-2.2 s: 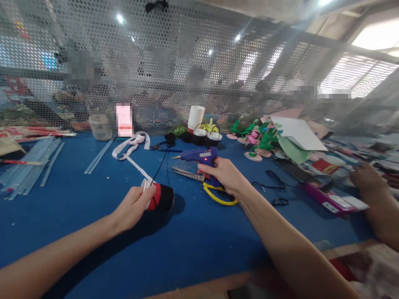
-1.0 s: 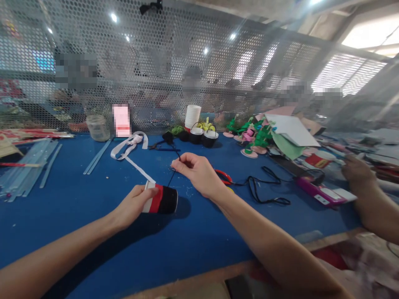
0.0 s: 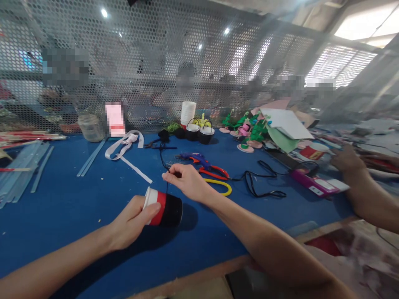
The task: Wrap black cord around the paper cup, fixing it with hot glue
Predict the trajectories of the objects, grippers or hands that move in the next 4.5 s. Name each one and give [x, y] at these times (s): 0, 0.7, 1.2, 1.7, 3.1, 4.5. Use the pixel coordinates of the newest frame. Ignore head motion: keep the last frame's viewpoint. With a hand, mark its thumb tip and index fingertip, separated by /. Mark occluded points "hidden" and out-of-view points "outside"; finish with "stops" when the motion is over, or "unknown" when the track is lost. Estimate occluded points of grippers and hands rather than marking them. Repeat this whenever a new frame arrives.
red and white paper cup with black wrapping: [163, 208] [162, 209] [162, 208] [158, 192] [153, 197] [151, 198]
blue hot glue gun: [196, 159] [196, 159] [196, 159] [196, 159] [196, 158] [185, 191]
black cord: [167, 180] [164, 182] [160, 181] [158, 167] stops
left hand: [160, 202]/[149, 220] [158, 206]/[144, 225] [158, 207]/[144, 228] [158, 192]/[162, 199] [153, 184]/[148, 204] [151, 183]/[155, 194]
right hand: [163, 174]/[172, 182] [158, 186]/[168, 193] [157, 185]/[163, 196] [167, 194]/[162, 186] [197, 160]/[200, 161] [184, 198]/[188, 201]

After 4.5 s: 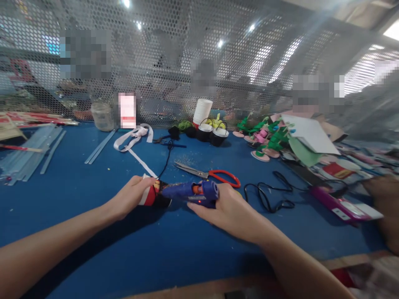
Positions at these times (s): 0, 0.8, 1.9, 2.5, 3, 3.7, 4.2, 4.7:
blue hot glue gun: [195, 193] [196, 194] [200, 181] [201, 183] [200, 185] [196, 200] [198, 184] [193, 178]
left hand: [158, 179]/[160, 191] [159, 180]/[157, 195] [159, 185]/[146, 199] [160, 186]/[145, 201] [159, 185]/[146, 199] [159, 182]/[152, 199] [157, 183]/[147, 199] [157, 183]/[145, 199]
right hand: [192, 200]/[196, 204] [195, 203]/[200, 208] [196, 195]/[207, 203] [197, 196]/[210, 207] [198, 197]/[207, 203] [197, 209]/[206, 216] [195, 197]/[205, 204] [191, 189]/[195, 196]

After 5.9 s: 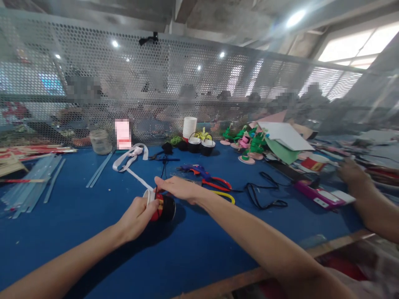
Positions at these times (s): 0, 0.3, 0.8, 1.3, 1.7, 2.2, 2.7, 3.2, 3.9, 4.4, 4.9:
red and white paper cup with black wrapping: [160, 207] [161, 207] [159, 208] [166, 212] [166, 211] [165, 212] [165, 213] [162, 207] [163, 208] [159, 210] [163, 215]
black cord: [159, 184] [160, 186] [169, 183] [169, 188] [167, 190] [166, 191] [168, 188] [169, 179] stops
left hand: [159, 200]/[149, 216] [160, 199]/[151, 215] [158, 195]/[158, 206] [164, 203]/[156, 218] [164, 205]/[155, 220] [162, 204]/[154, 220] [163, 206]/[155, 222] [161, 195]/[162, 206] [162, 191]/[165, 207] [161, 191]/[161, 200] [167, 201]/[159, 220]
right hand: [153, 180]/[155, 196] [157, 182]/[161, 188] [169, 173]/[171, 180] [166, 178]/[170, 185] [164, 184]/[168, 192] [162, 187]/[166, 195] [164, 181]/[168, 193] [169, 218]/[166, 198] [171, 220]/[169, 198] [167, 229]/[164, 198] [165, 224]/[159, 201]

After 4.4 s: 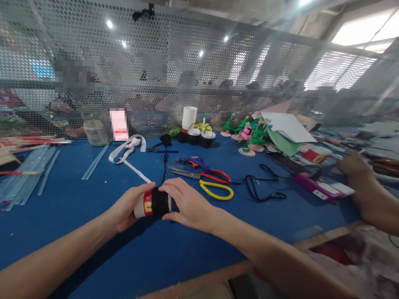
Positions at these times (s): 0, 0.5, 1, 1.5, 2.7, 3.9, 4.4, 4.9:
blue hot glue gun: [196, 162] [196, 162] [195, 161] [192, 150] [188, 191] [190, 189] [190, 189] [191, 193]
left hand: [157, 185]/[156, 193] [162, 195]/[154, 214] [162, 193]/[153, 212] [159, 190]/[149, 210] [154, 186]/[155, 203] [158, 188]/[152, 207] stops
right hand: [163, 222]/[159, 192] [159, 218]/[155, 194] [193, 162]/[195, 160] [193, 164]/[194, 161] [189, 201]/[201, 206] [191, 200]/[203, 207] [192, 201]/[203, 207] [195, 204]/[205, 207]

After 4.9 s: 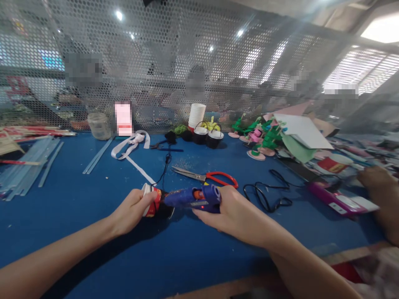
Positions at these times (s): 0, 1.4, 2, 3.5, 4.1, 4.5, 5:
blue hot glue gun: [196, 198] [197, 190] [198, 192] [197, 198] [194, 186] [202, 157] [192, 161]
left hand: [158, 191]/[150, 211] [158, 195]/[143, 212] [158, 194]/[143, 212] [158, 191]/[146, 210] [157, 198]/[143, 215] stops
right hand: [199, 210]/[211, 214] [198, 202]/[202, 208] [198, 205]/[204, 212] [199, 210]/[209, 216] [192, 198]/[198, 204] [199, 164]/[202, 167] [186, 159]/[190, 169]

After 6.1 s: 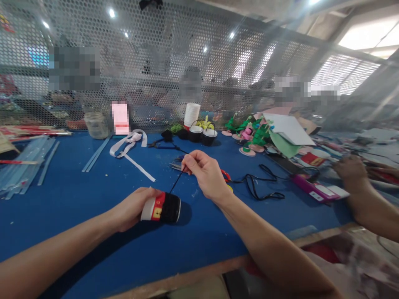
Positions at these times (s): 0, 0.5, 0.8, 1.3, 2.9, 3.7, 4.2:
red and white paper cup with black wrapping: [161, 208] [169, 212] [169, 212] [169, 212] [153, 189] [154, 183] [153, 182]
black cord: [179, 177] [175, 181] [174, 182] [170, 186] [168, 157] stops
left hand: [164, 192]/[165, 200] [169, 203]/[162, 220] [168, 206]/[156, 223] [167, 207]/[153, 224] unknown
right hand: [184, 157]/[185, 165] [175, 163]/[177, 171] [172, 167]/[174, 175] [167, 176]/[171, 185] [155, 201]/[156, 175] [164, 183]/[164, 182] [167, 178]/[167, 177]

